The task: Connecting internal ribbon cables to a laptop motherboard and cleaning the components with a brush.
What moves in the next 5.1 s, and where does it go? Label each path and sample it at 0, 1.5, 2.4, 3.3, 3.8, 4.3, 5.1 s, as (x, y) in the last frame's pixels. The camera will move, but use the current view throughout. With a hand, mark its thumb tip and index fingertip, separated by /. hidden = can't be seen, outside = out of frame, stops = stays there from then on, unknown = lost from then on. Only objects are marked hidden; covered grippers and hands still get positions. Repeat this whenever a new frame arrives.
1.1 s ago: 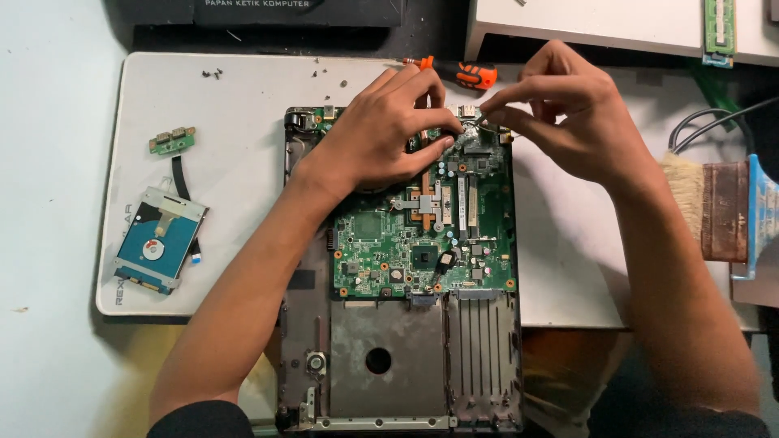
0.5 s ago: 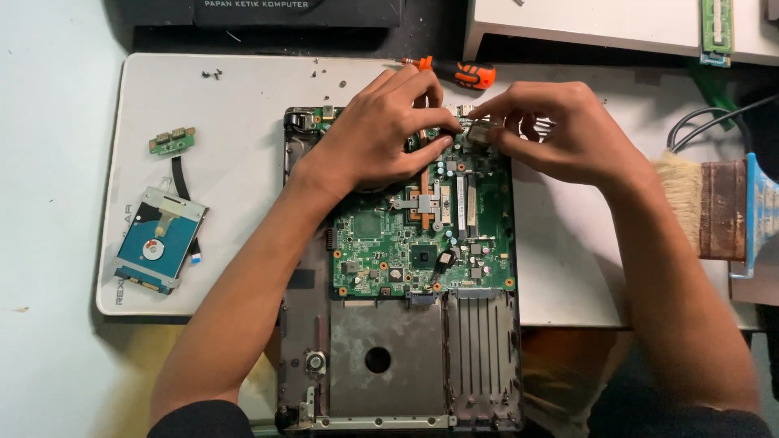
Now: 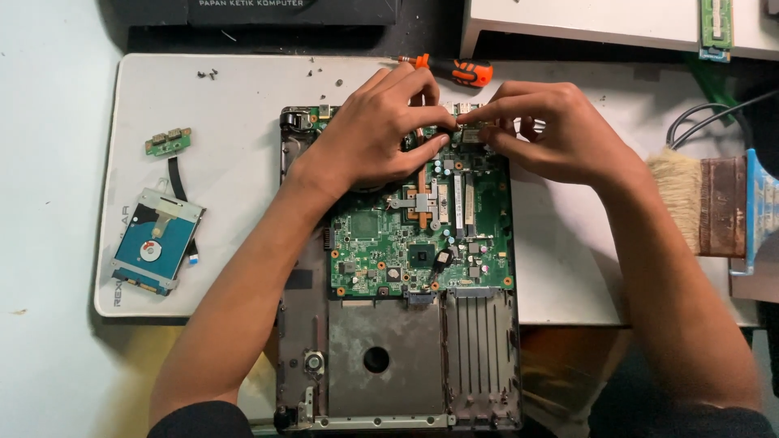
blue-handled paint brush: (735, 208) outside (462, 83) (491, 52) (550, 41) (543, 43) (522, 63)
black tweezers: (528, 125) (618, 125) stops
small wireless circuit card: (472, 134) (449, 30) hidden (423, 40) (421, 31) (418, 22) hidden
left hand: (441, 134)/(444, 126) (444, 33)/(445, 16) (400, 59)/(393, 5) (426, 53)/outside (408, 39)/outside (424, 46)/(416, 13) (427, 50)/(417, 27)
right hand: (495, 144)/(465, 126) (755, 215)/outside (460, 83)/(462, 61) (471, 75)/(486, 27) (493, 83)/(519, 24) (489, 76)/(528, 8) (475, 93)/(513, 7)

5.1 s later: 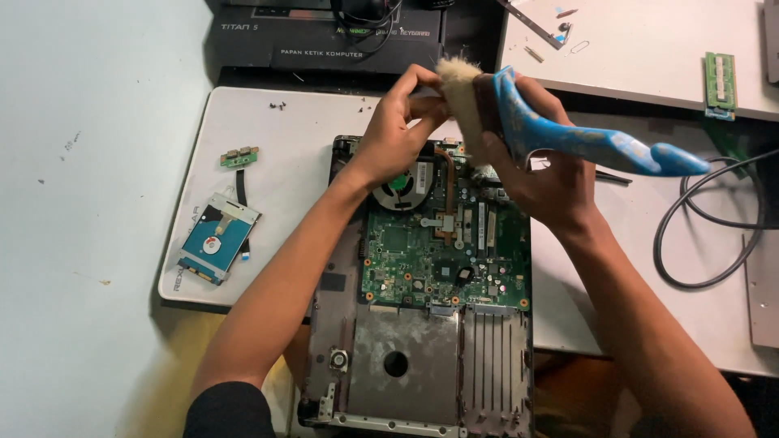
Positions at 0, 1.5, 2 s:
blue-handled paint brush: (523, 122) (538, 109) (526, 121)
right hand: (489, 144)/(517, 82) (502, 126)/(529, 65) (493, 139)/(517, 77)

